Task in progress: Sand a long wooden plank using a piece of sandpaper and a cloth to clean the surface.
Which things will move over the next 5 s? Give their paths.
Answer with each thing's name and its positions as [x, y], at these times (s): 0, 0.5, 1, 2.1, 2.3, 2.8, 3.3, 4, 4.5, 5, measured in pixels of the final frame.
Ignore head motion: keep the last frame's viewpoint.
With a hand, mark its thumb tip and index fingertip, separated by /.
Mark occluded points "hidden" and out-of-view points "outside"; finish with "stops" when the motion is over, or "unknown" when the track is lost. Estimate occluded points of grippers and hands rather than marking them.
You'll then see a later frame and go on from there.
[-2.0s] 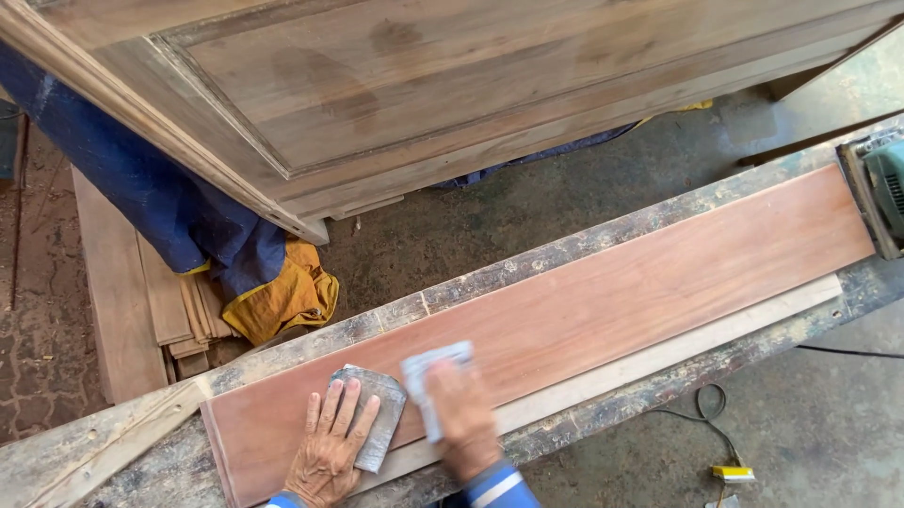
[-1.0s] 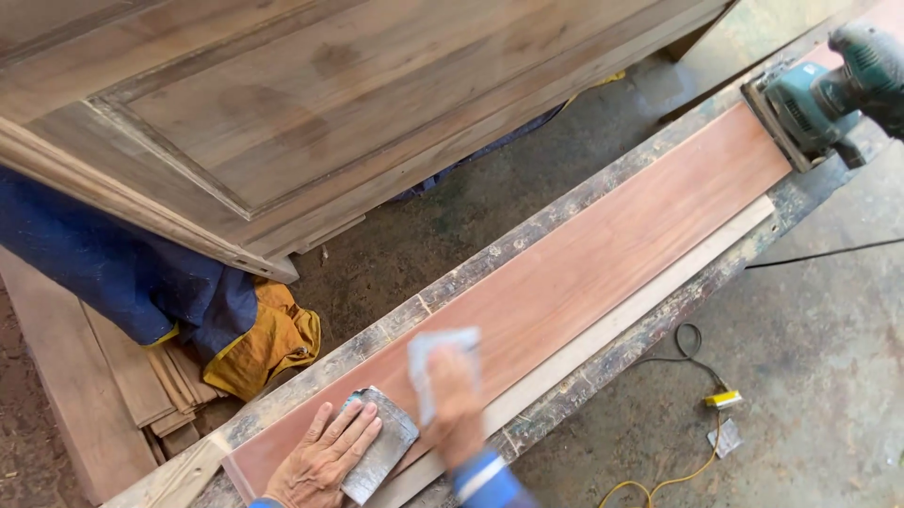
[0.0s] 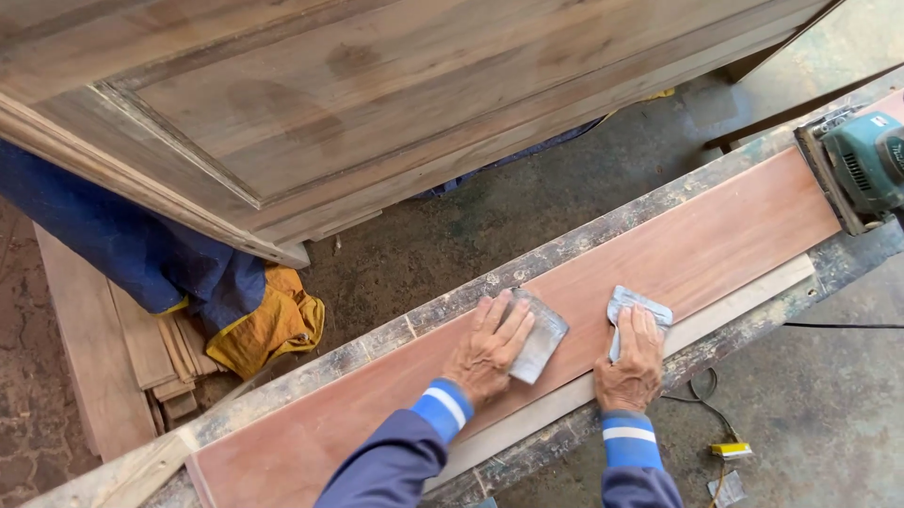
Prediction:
gray and blue sandpaper: [534, 336] [532, 344] [510, 344] [561, 316] [457, 392] [512, 348] [505, 313] [517, 367] [558, 348] [326, 455]
pale blue folded cloth: [636, 319] [639, 313] [640, 311] [639, 313] [641, 310] [637, 309] [639, 308] [636, 306] [636, 306] [516, 366]
left hand: [503, 348]/[523, 316] [507, 356]/[529, 324] [486, 363]/[492, 341] [541, 331]/[549, 303] [447, 401]/[458, 367] [492, 361]/[502, 332] [471, 329]/[477, 302] [493, 376]/[512, 345] [529, 359]/[550, 333] [296, 473]/[327, 432]
right hand: [615, 327]/[625, 306] [615, 328]/[628, 306] [616, 327]/[629, 306] [613, 328]/[626, 306] [616, 325]/[629, 304] [613, 325]/[626, 303] [613, 324]/[626, 302] [611, 321]/[624, 301] [613, 320]/[625, 299] [512, 376]/[520, 354]

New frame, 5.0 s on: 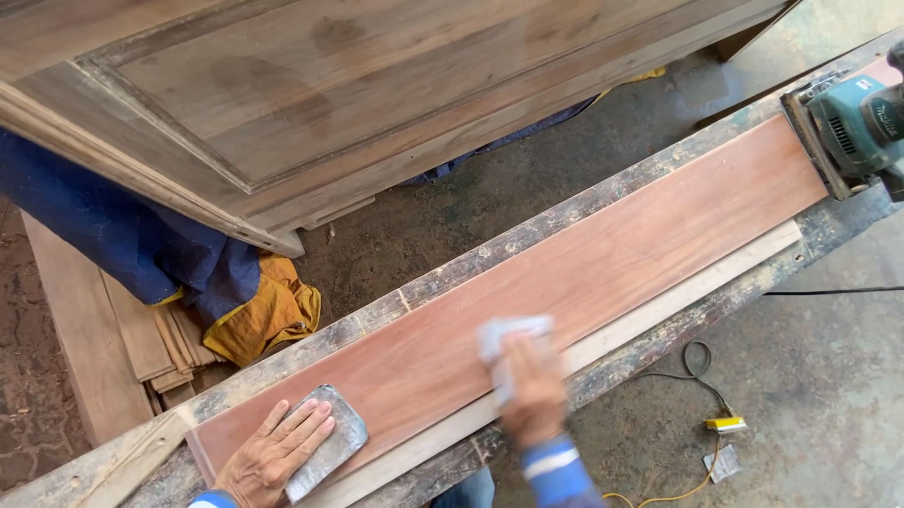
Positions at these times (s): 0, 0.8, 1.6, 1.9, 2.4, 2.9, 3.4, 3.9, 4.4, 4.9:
gray and blue sandpaper: [328, 440] [313, 443] [313, 444] [315, 444] [316, 439] [346, 440] [581, 313] [384, 360] [556, 333] [585, 317]
pale blue folded cloth: [513, 349] [520, 336] [431, 414] [484, 374] [568, 324] [592, 324] [686, 252] [689, 251] [684, 248] [681, 247]
left hand: [299, 459]/[328, 417] [289, 461]/[315, 419] [291, 460]/[317, 418] [294, 460]/[318, 418] [296, 459]/[319, 418] [321, 452]/[347, 416] [555, 327]/[573, 295] [400, 366]/[380, 339] [536, 350]/[539, 315] [553, 331]/[559, 299]
right hand: [509, 358]/[516, 337] [494, 353]/[500, 336] [433, 423]/[431, 400] [452, 387]/[461, 363] [536, 330]/[541, 323] [566, 343]/[568, 319] [660, 271]/[665, 252] [668, 264]/[678, 246] [665, 262]/[674, 243] [659, 262]/[668, 246]

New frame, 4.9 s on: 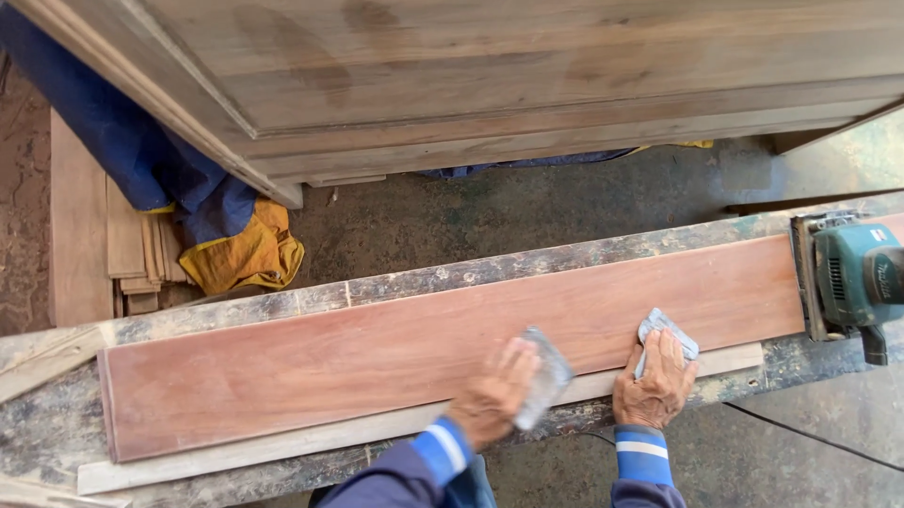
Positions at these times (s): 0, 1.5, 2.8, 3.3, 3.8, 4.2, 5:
gray and blue sandpaper: [541, 377] [238, 374] [230, 376] [224, 379] [233, 375] [504, 386] [508, 357]
pale blue folded cloth: [664, 339] [300, 427] [357, 416] [427, 386] [608, 346] [622, 318] [687, 289]
left hand: [506, 379]/[521, 350] [219, 395]/[214, 352] [216, 398]/[207, 352] [209, 399]/[199, 357] [226, 402]/[208, 362] [487, 395]/[484, 364] [485, 370]/[478, 363]
right hand: [637, 346]/[651, 333] [322, 443]/[301, 411] [349, 431]/[344, 407] [407, 400]/[405, 381] [572, 354]/[579, 346] [606, 342]/[605, 316] [677, 308]/[675, 291]

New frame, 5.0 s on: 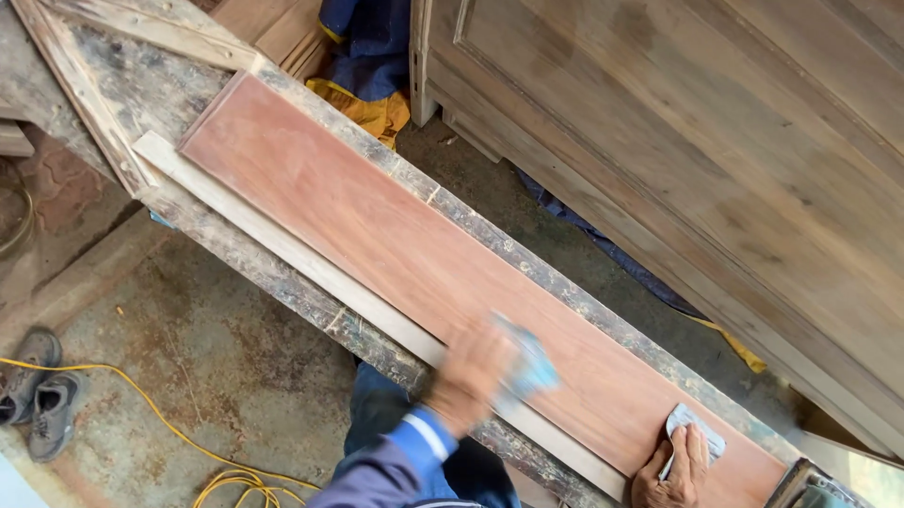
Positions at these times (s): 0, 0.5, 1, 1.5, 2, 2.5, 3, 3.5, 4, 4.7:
gray and blue sandpaper: [521, 363] [546, 375] [544, 423] [585, 416] [564, 337] [323, 207] [325, 207] [321, 205] stops
pale blue folded cloth: [691, 435] [693, 439] [693, 440] [690, 436] [688, 438] [611, 383] [531, 326] [411, 222] [354, 181] [403, 221]
left hand: [497, 358]/[495, 350] [519, 371]/[520, 346] [515, 406]/[521, 386] [563, 394]/[559, 385] [536, 333]/[537, 310] [327, 238]/[307, 199] [328, 237]/[303, 191] [322, 238]/[292, 187] [328, 245]/[292, 188] [317, 232]/[294, 189]

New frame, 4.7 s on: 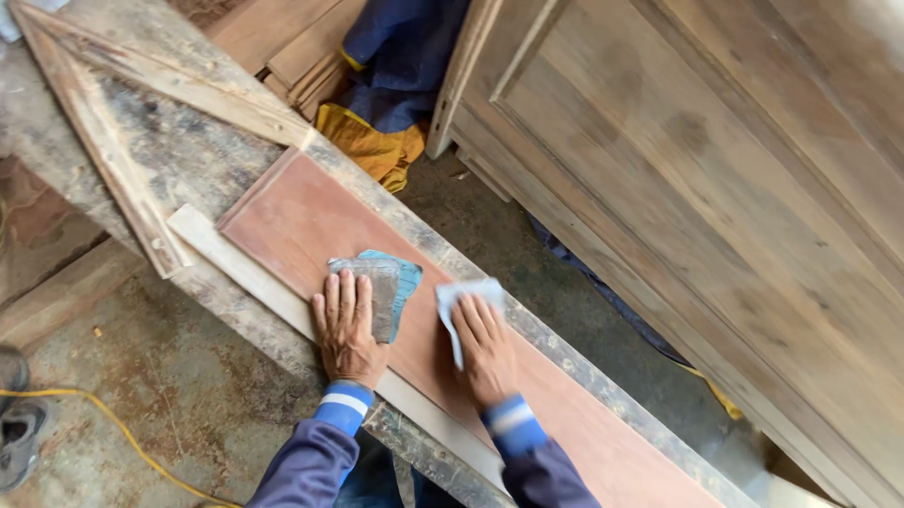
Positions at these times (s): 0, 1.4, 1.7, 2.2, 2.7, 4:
gray and blue sandpaper: [381, 289] [382, 288] [376, 292] [376, 293] [378, 296] [657, 495]
pale blue folded cloth: [469, 310] [633, 459] [504, 373] [594, 452] [654, 498] outside
left hand: [380, 318]/[363, 277] [387, 315]/[366, 280] [384, 315]/[360, 281] [384, 315]/[362, 281] [383, 318]/[362, 282] [615, 471]/[623, 439]
right hand: [475, 357]/[466, 314] [594, 480]/[619, 450] [482, 419]/[507, 369] [551, 462]/[582, 442] [619, 495]/[638, 482] outside

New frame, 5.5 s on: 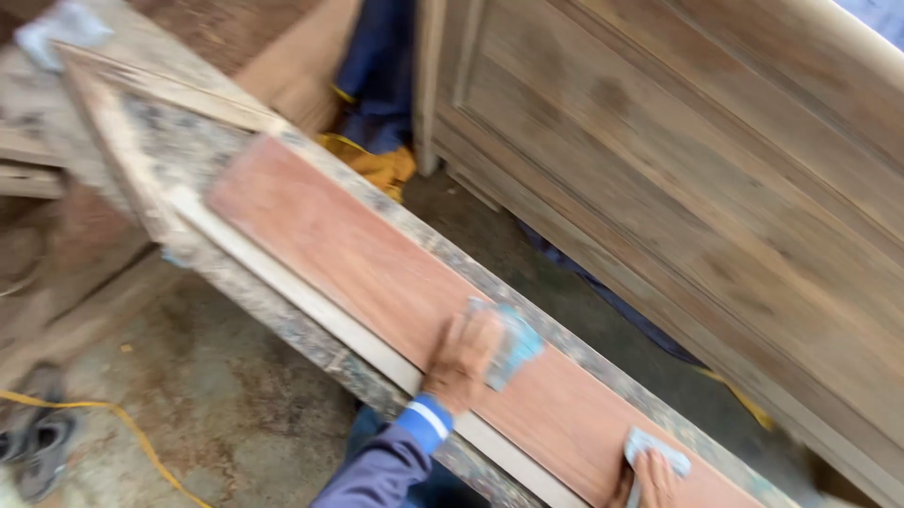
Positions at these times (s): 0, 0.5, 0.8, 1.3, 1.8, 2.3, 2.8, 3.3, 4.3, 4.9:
gray and blue sandpaper: [507, 343] [317, 275] [282, 242] [242, 209] [226, 193] [236, 191] [237, 192] [240, 195] stops
pale blue folded cloth: [654, 456] [511, 346] [430, 285] [304, 188] [319, 185] [346, 221] [379, 261] [370, 294] [298, 238] [313, 255]
left hand: [483, 358]/[497, 324] [327, 303]/[301, 263] [284, 272]/[265, 232] [236, 235]/[227, 197] [221, 212]/[211, 173] [230, 216]/[222, 168] [232, 218]/[221, 171] [233, 219]/[221, 171] [238, 233]/[230, 178] [238, 221]/[231, 175]

